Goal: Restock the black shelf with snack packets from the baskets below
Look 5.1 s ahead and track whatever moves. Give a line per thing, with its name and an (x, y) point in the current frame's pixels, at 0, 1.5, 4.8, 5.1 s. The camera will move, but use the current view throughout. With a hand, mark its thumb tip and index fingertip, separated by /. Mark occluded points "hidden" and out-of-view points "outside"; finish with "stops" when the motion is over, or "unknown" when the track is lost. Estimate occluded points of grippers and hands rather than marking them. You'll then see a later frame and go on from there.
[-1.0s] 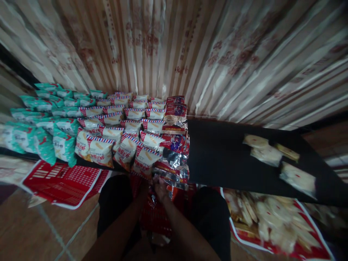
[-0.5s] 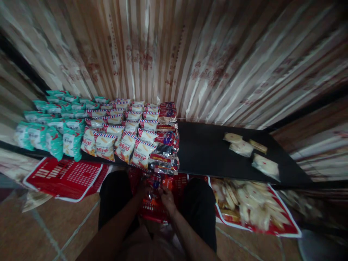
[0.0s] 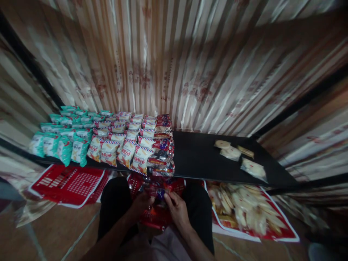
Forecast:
red and silver foil snack packet: (156, 195) (164, 144) (163, 121) (163, 121)
left hand: (155, 199)/(158, 196) (164, 164)/(161, 159) unknown
right hand: (166, 195)/(163, 198) (170, 136)/(172, 136) (155, 185)/(154, 185) (163, 191)/(162, 195)

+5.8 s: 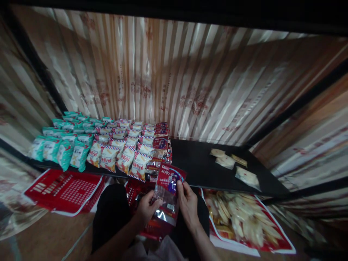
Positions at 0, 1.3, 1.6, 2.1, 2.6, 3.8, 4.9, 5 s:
red and silver foil snack packet: (168, 193) (164, 153) (164, 150) (164, 150) (162, 146) (164, 128) stops
left hand: (162, 199)/(162, 197) (161, 171)/(160, 165) (160, 170)/(159, 163) (159, 172)/(160, 165) (157, 167)/(156, 161) (164, 140)/(167, 137) stops
right hand: (178, 184)/(176, 190) (172, 143)/(171, 145) (171, 141)/(171, 144) (170, 140)/(170, 143) (167, 139)/(169, 139) (172, 126)/(174, 123) (158, 127)/(159, 127) (158, 128)/(160, 128)

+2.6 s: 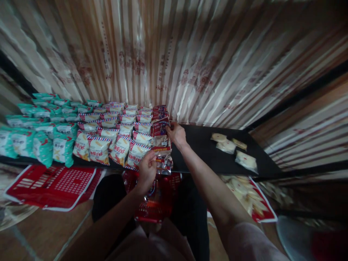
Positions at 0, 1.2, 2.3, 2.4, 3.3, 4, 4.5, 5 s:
red and silver foil snack packet: (161, 135) (163, 112) (161, 109) (162, 109) (163, 112) stops
left hand: (156, 159)/(155, 152) (164, 128)/(167, 123) (163, 125)/(167, 124) (162, 125)/(167, 124) (165, 129)/(161, 121) (163, 114)/(164, 112) (166, 114)/(164, 114) (168, 115)/(166, 113)
right hand: (167, 126)/(169, 126) (173, 110)/(174, 106) (156, 112)/(157, 112) (156, 113)/(157, 112) (157, 115)/(157, 113) (165, 113)/(160, 110) (176, 118)/(172, 118) unknown

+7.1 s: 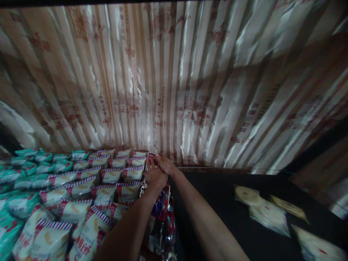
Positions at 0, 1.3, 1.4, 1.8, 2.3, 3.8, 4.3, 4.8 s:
red and silver foil snack packet: (155, 162) (157, 164) (157, 164) (154, 168) (151, 170) stops
left hand: (163, 168)/(159, 161) (161, 164)/(157, 161) (162, 164)/(157, 161) (169, 173)/(166, 166) outside unknown

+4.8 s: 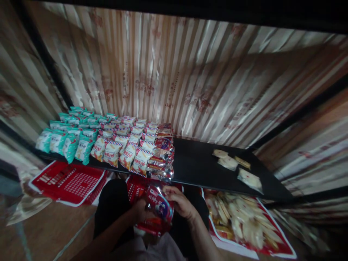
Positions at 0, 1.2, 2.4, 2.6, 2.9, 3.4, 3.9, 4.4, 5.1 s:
red and silver foil snack packet: (157, 204) (175, 159) (166, 130) stops
right hand: (166, 198)/(167, 199) (178, 157)/(179, 151) unknown

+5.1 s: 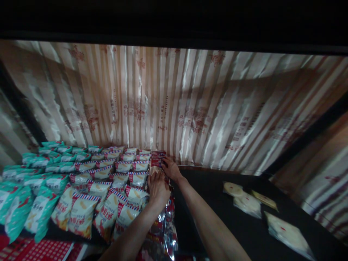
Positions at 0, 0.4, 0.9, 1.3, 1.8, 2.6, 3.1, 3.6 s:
left hand: (163, 182)/(164, 174) (162, 184)/(160, 173) (163, 185)/(162, 173) (164, 184)/(164, 173) (164, 183)/(162, 172) (164, 179)/(163, 171) (163, 181)/(162, 172) (168, 191)/(170, 181)
right hand: (162, 165)/(161, 160) (164, 165)/(162, 160) (165, 164)/(162, 160) (164, 165)/(162, 161) (162, 165)/(161, 161) (163, 164)/(162, 161) (166, 165)/(165, 161) (173, 178)/(169, 172)

